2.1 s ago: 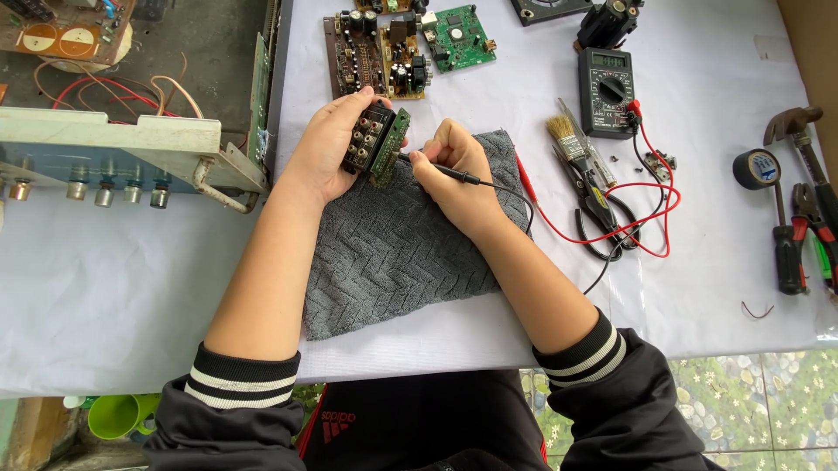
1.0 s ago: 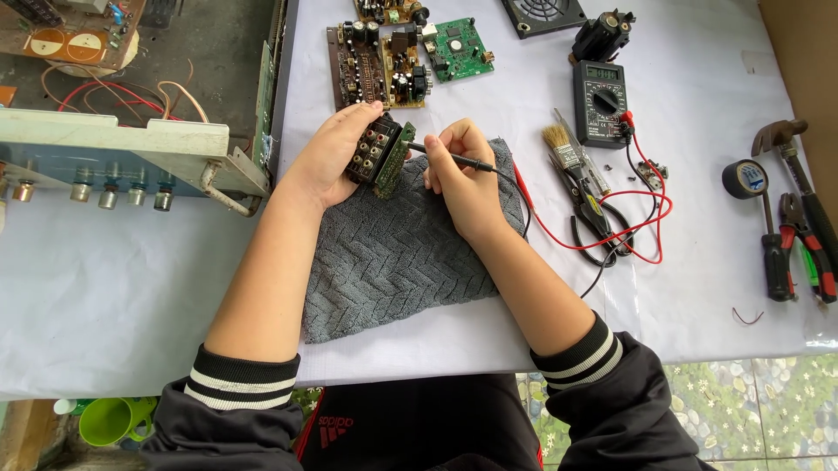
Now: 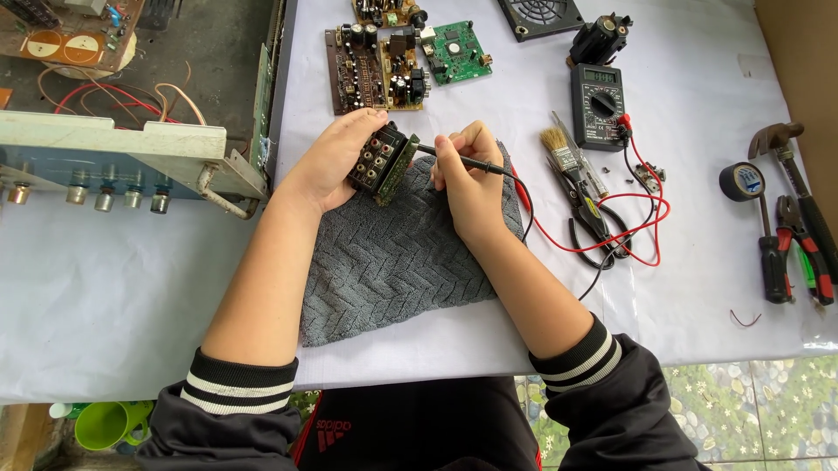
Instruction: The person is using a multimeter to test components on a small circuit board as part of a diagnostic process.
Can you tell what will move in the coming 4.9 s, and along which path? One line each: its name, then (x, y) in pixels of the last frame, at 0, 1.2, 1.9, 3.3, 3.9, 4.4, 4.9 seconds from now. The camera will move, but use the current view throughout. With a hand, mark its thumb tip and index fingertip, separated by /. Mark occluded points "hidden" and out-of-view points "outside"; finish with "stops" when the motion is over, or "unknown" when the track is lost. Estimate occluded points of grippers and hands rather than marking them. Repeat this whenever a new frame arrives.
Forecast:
black multimeter probe: (461, 160) (461, 156) (453, 161) (448, 171) stops
left hand: (393, 109)/(389, 132) (388, 110)/(386, 128) (380, 108)/(380, 122) (377, 106)/(380, 118) stops
right hand: (440, 136)/(447, 149) (442, 133)/(449, 147) (430, 142)/(438, 155) (424, 149)/(434, 160) (425, 149)/(434, 160) (428, 147)/(434, 158) (422, 153)/(430, 164)

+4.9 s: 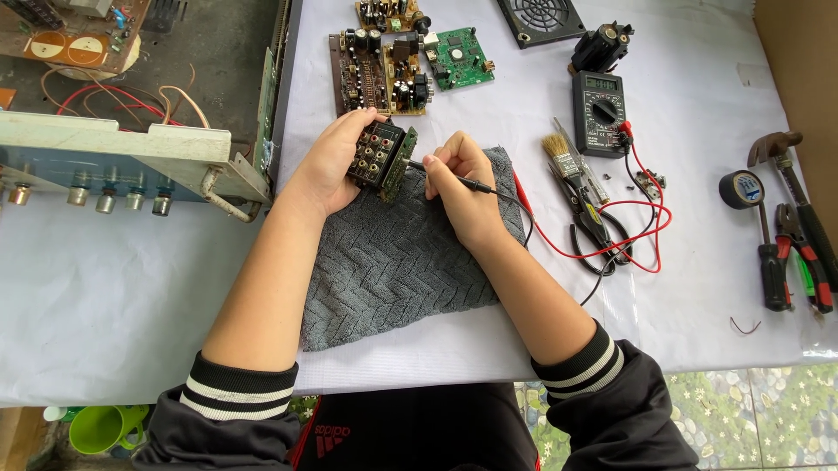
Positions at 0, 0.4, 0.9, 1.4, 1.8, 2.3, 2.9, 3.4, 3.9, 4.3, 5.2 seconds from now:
small green circuit board with black RCA jack block: (382, 158) (380, 158) (378, 156) (374, 154) (367, 149) (371, 151) (376, 157) stops
black multimeter probe: (450, 178) (446, 180) (435, 197) (429, 203) (439, 191) (435, 192) (443, 181) stops
left hand: (377, 108)/(386, 123) (366, 106)/(378, 119) (365, 105)/(376, 118) (369, 93)/(368, 123) (369, 91)/(366, 122) (372, 98)/(369, 124) (375, 101)/(371, 127) stops
right hand: (424, 159)/(433, 170) (421, 163)/(432, 173) (404, 182)/(416, 191) (402, 187)/(415, 193) (406, 176)/(417, 187) (403, 178)/(414, 188) (414, 165)/(424, 178) (411, 166)/(421, 179) stops

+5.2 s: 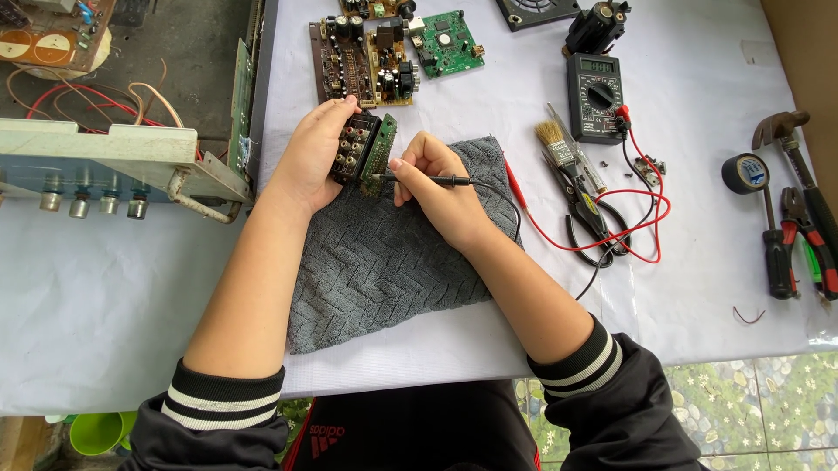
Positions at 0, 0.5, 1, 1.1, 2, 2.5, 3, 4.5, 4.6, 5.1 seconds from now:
small green circuit board with black RCA jack block: (364, 150) (364, 151) (365, 152) (365, 152) (371, 167) (371, 166) (366, 155) stops
left hand: (357, 97)/(357, 117) (355, 98)/(357, 117) (355, 99)/(357, 120) (356, 99)/(358, 120) (373, 110)/(375, 125) (374, 108)/(374, 128) (362, 98)/(363, 118) stops
right hand: (392, 161)/(400, 174) (391, 162)/(398, 175) (390, 161)/(400, 176) (390, 160)/(400, 175) (381, 174)/(395, 185) (394, 153)/(408, 167) (386, 162)/(403, 163) (407, 146)/(401, 160) stops

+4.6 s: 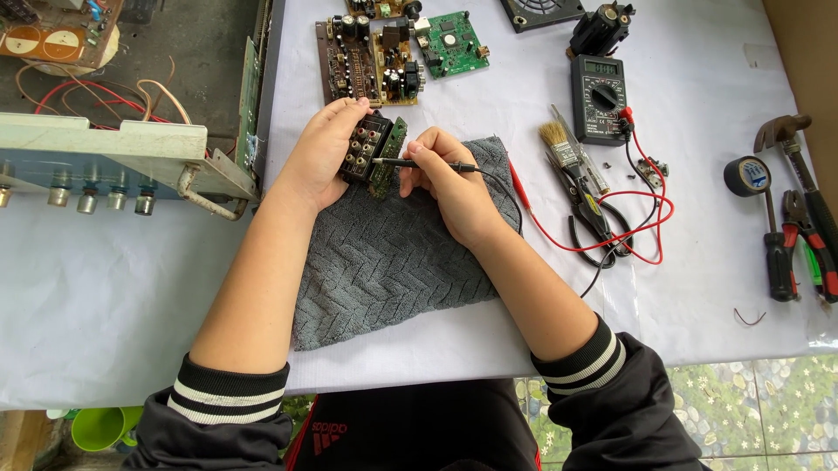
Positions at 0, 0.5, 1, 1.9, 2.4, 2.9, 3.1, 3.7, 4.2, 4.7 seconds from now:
black multimeter probe: (429, 165) (429, 165) (429, 166) (421, 183) (418, 187) stops
right hand: (413, 146)/(406, 160) (412, 147)/(406, 161) (411, 147)/(405, 160) (396, 166)/(394, 173) (393, 174)/(393, 181) stops

